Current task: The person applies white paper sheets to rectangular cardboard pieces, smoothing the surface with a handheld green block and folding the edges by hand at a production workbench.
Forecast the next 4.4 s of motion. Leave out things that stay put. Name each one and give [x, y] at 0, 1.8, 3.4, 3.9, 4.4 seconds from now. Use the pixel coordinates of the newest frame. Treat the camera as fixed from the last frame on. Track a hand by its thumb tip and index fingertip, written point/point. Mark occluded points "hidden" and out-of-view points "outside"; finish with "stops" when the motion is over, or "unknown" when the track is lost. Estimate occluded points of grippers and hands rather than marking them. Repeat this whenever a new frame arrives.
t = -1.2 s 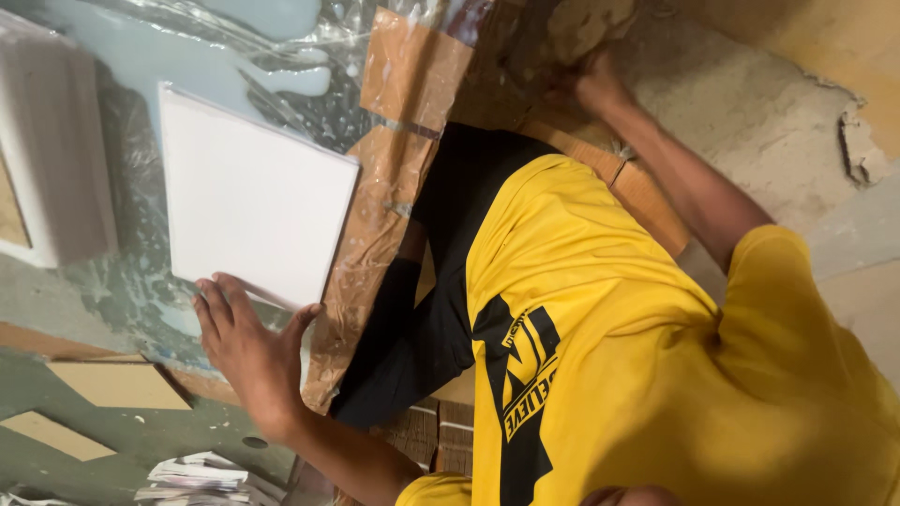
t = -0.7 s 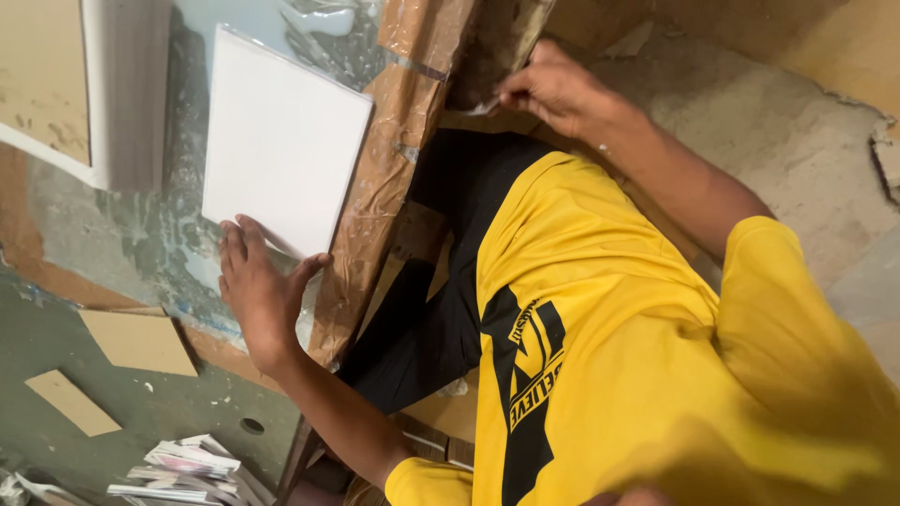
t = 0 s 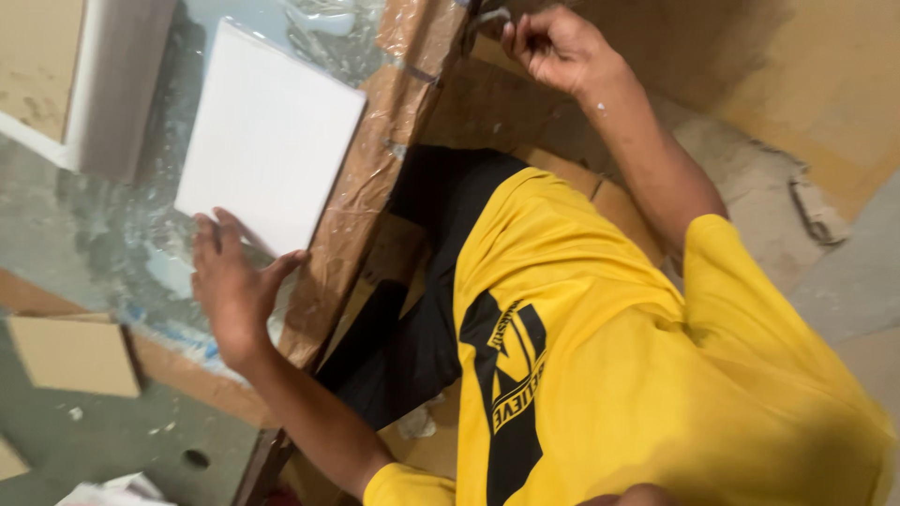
glue-stained cardboard piece: [487, 14] hidden hidden [608, 1] [643, 61]
left hand: [315, 261]/[215, 209] [332, 249]/[236, 199] [331, 239]/[235, 185] [337, 223]/[239, 174] [346, 231]/[255, 186]
right hand: [521, 27]/[518, 26] outside/[558, 2] outside [507, 24]/[498, 26] [550, 70]/[548, 55]

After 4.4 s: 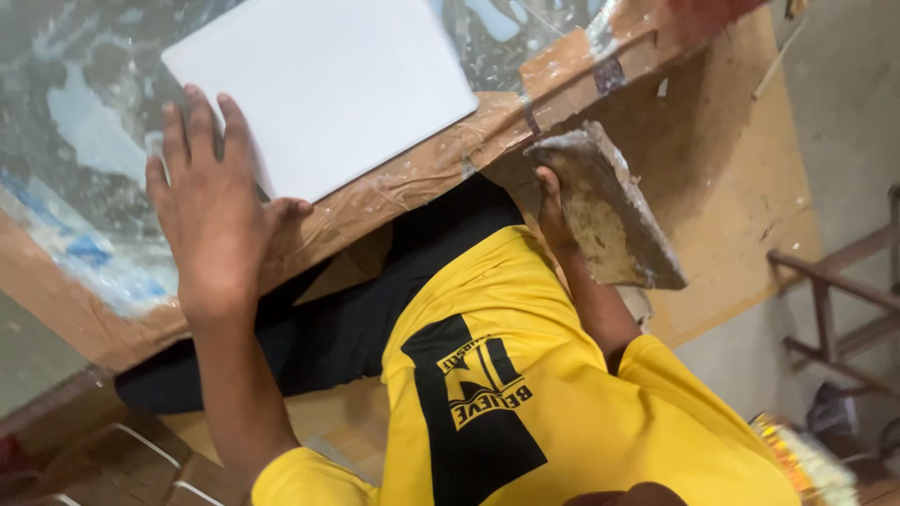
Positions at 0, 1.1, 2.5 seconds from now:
glue-stained cardboard piece: [607, 208] [583, 165] [667, 122]
right hand: [542, 171]/[540, 158] [581, 119]/[604, 102] [694, 75]/[718, 70]

